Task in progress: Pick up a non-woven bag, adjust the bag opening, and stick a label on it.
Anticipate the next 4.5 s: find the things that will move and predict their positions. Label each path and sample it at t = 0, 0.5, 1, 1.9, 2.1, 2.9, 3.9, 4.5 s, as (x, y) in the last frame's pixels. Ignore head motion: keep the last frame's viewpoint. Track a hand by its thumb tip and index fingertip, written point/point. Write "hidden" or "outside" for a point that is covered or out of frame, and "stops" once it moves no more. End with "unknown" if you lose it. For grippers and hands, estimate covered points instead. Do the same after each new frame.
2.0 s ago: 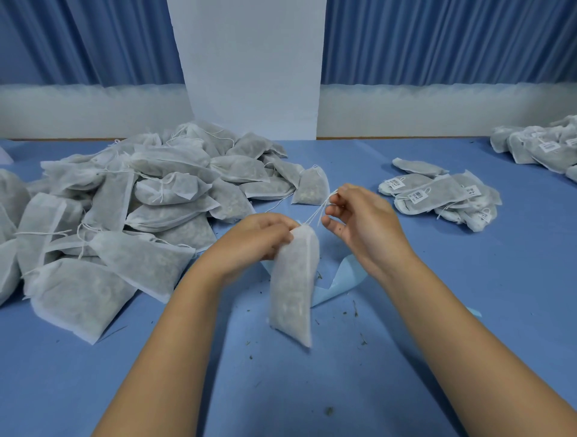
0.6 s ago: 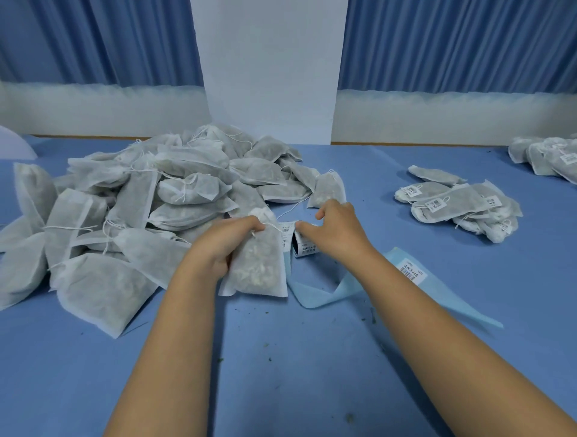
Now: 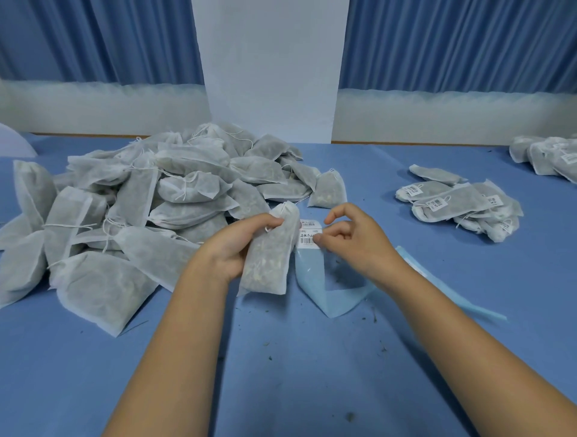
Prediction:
white non-woven drawstring bag: (270, 252) (276, 252) (293, 268) (300, 265) (303, 267) (306, 268) (307, 254) (340, 210)
label roll with blue backing strip: (312, 267) (326, 267) (354, 290) stops
white barcode label: (308, 237) (314, 239) (342, 179) (342, 179) (320, 211) (316, 225) (307, 218) hidden
left hand: (286, 224)/(295, 228) (291, 228)/(307, 230) (305, 236)/(309, 237) (316, 241)/(305, 248) (317, 240)/(311, 247) (320, 244)/(321, 235) (299, 212)/(307, 223) (285, 214)/(300, 213)
right hand: (314, 236)/(327, 225) (322, 234)/(316, 226) (334, 208)/(341, 183) (343, 197)/(343, 183) (327, 207)/(325, 211) (321, 221)/(323, 225) (311, 229)/(328, 214) (365, 206)/(357, 193)

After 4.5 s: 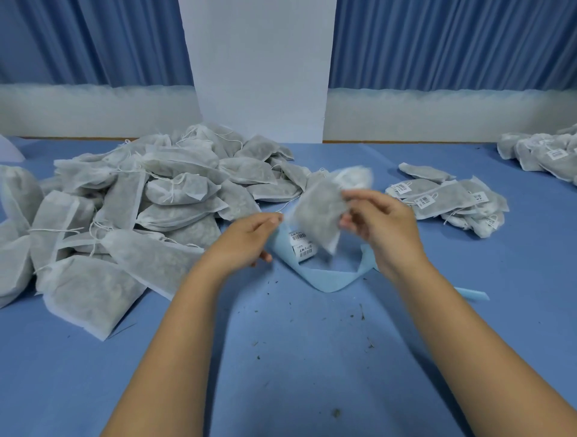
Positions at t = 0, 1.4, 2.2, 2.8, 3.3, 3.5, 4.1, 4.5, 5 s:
white non-woven drawstring bag: (325, 209) (393, 194) stops
white non-woven drawstring bag: (181, 190) (299, 225) (287, 253) (272, 271) (268, 268) (267, 279) (267, 275) (270, 272) (269, 271)
left hand: (273, 214)/(288, 212) (272, 230)/(255, 237) (301, 235)/(295, 224) (308, 237)/(305, 246) (300, 220)/(305, 223) (305, 232)/(311, 242) (298, 220)/(305, 234) (300, 224)/(300, 234) (298, 226)/(297, 237)
right hand: (351, 204)/(343, 192) (322, 198)/(312, 211) (315, 210)/(319, 230) (314, 210)/(316, 219) (308, 227)/(303, 232) (312, 218)/(306, 220) (303, 229)/(299, 228) (306, 237)/(307, 239) (302, 235)/(306, 228)

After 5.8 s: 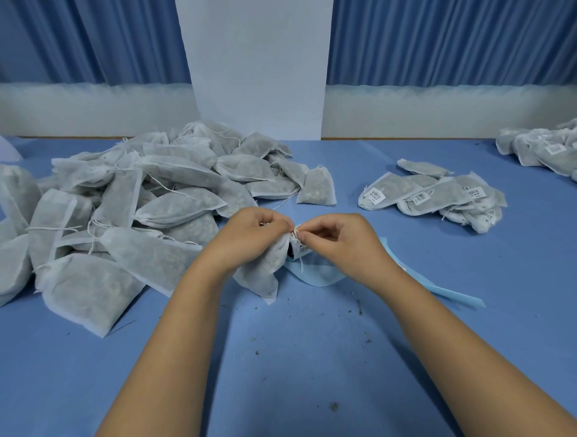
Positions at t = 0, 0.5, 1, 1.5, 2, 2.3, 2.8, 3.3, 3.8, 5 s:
white non-woven drawstring bag: (264, 268) (265, 268) (263, 275) (267, 273) (277, 268) (277, 241) (285, 241) (243, 247) (244, 248) (249, 240)
label roll with blue backing strip: (305, 256) (305, 256) (305, 256) (305, 256) (305, 256) (305, 256) (305, 256) (292, 244) (292, 253) (295, 258)
left hand: (289, 223)/(295, 232) (291, 227)/(303, 232) (316, 247)/(303, 235) (307, 229)/(308, 248) (294, 232)/(298, 238) (272, 197)/(266, 210) (290, 216)/(293, 224) (246, 227)/(247, 233) (254, 225)/(260, 229) (263, 224)/(270, 227)
right hand: (299, 236)/(295, 235) (303, 234)/(297, 230) (300, 226)/(300, 227) (325, 206)/(321, 212) (336, 191)/(331, 195) (292, 225)/(291, 225) (290, 230)/(289, 229) (292, 241)/(308, 240) (294, 228)/(292, 238) (299, 233)/(295, 222)

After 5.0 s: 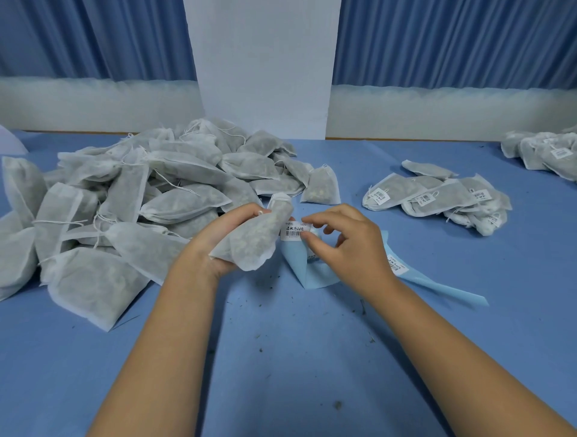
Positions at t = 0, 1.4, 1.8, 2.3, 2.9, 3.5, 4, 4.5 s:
white non-woven drawstring bag: (255, 238) (288, 260) (289, 262) (294, 256) (297, 244) (421, 185) stops
white non-woven drawstring bag: (184, 204) (184, 204) (184, 204) (184, 204) (184, 204) (190, 198) (246, 202) (278, 194)
label roll with blue backing strip: (301, 257) (330, 270) stops
white barcode label: (295, 232) (308, 215) (302, 225) (302, 225) (300, 211) (407, 191) stops
left hand: (269, 222)/(276, 225) (297, 243)/(294, 245) (303, 238)/(309, 230) (294, 220)/(301, 227) (276, 199)/(283, 213) (202, 233)/(183, 203) (241, 192)/(239, 213) (266, 189)/(277, 199)
right hand: (304, 232)/(301, 220) (316, 209)/(315, 215) (306, 224)/(308, 225) (309, 220)/(310, 229) (315, 231)/(322, 227) (331, 218)/(319, 206) (313, 233)/(299, 229) (297, 229)/(288, 225)

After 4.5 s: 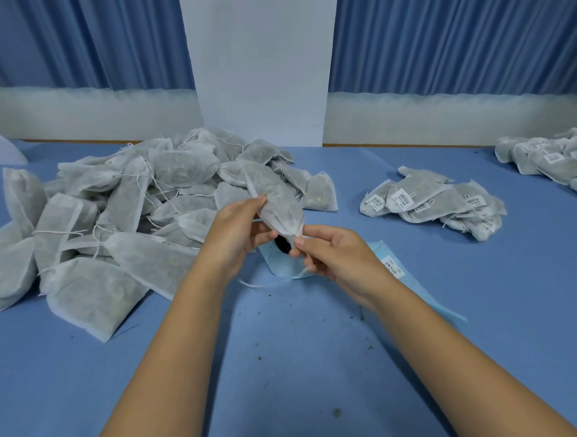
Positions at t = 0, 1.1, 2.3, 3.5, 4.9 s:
white non-woven drawstring bag: (275, 203) (252, 274) (278, 289) (275, 293) (276, 298)
left hand: (264, 198)/(274, 207) (296, 237)/(295, 248) (298, 229)/(306, 241) (298, 233)/(301, 242) (307, 237)/(309, 253)
right hand: (295, 237)/(286, 233) (326, 213)/(320, 210) (303, 236)/(299, 233) (304, 239)/(300, 247) (328, 218)/(323, 224)

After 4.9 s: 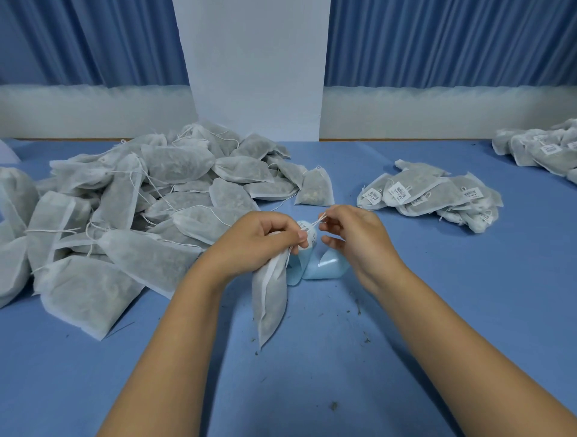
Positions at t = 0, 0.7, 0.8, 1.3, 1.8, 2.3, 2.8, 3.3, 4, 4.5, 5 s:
white non-woven drawstring bag: (270, 293) (292, 267) (285, 257) (288, 240) (237, 248) (247, 256) (253, 247) (253, 247) (280, 279) (279, 269) (282, 274)
label roll with blue backing strip: (307, 252) (307, 252) (307, 252) (307, 252) (291, 246) (293, 247) (288, 257) (290, 261) (326, 267) stops
white barcode label: hidden hidden hidden hidden (299, 239) (300, 241) (290, 240) (290, 243) (297, 228) (303, 216) (297, 234)
left hand: (303, 232)/(305, 247) (289, 215)/(284, 217) (285, 205)/(278, 208) (276, 191)/(278, 202) (243, 216)/(244, 225) (260, 231)/(260, 242) (265, 224)/(285, 230) (264, 225)/(285, 231) (301, 253)/(304, 253) (294, 253)/(297, 245) (303, 249)/(305, 242)
right hand: (324, 212)/(318, 218) (316, 202)/(315, 201) (301, 218)/(297, 217) (298, 222)/(298, 226) (301, 245)/(302, 250) (290, 255)/(315, 243) (293, 240)/(296, 235) (299, 240)/(293, 233) (300, 225)/(319, 190) (310, 212)/(311, 216) (298, 231)/(303, 231)

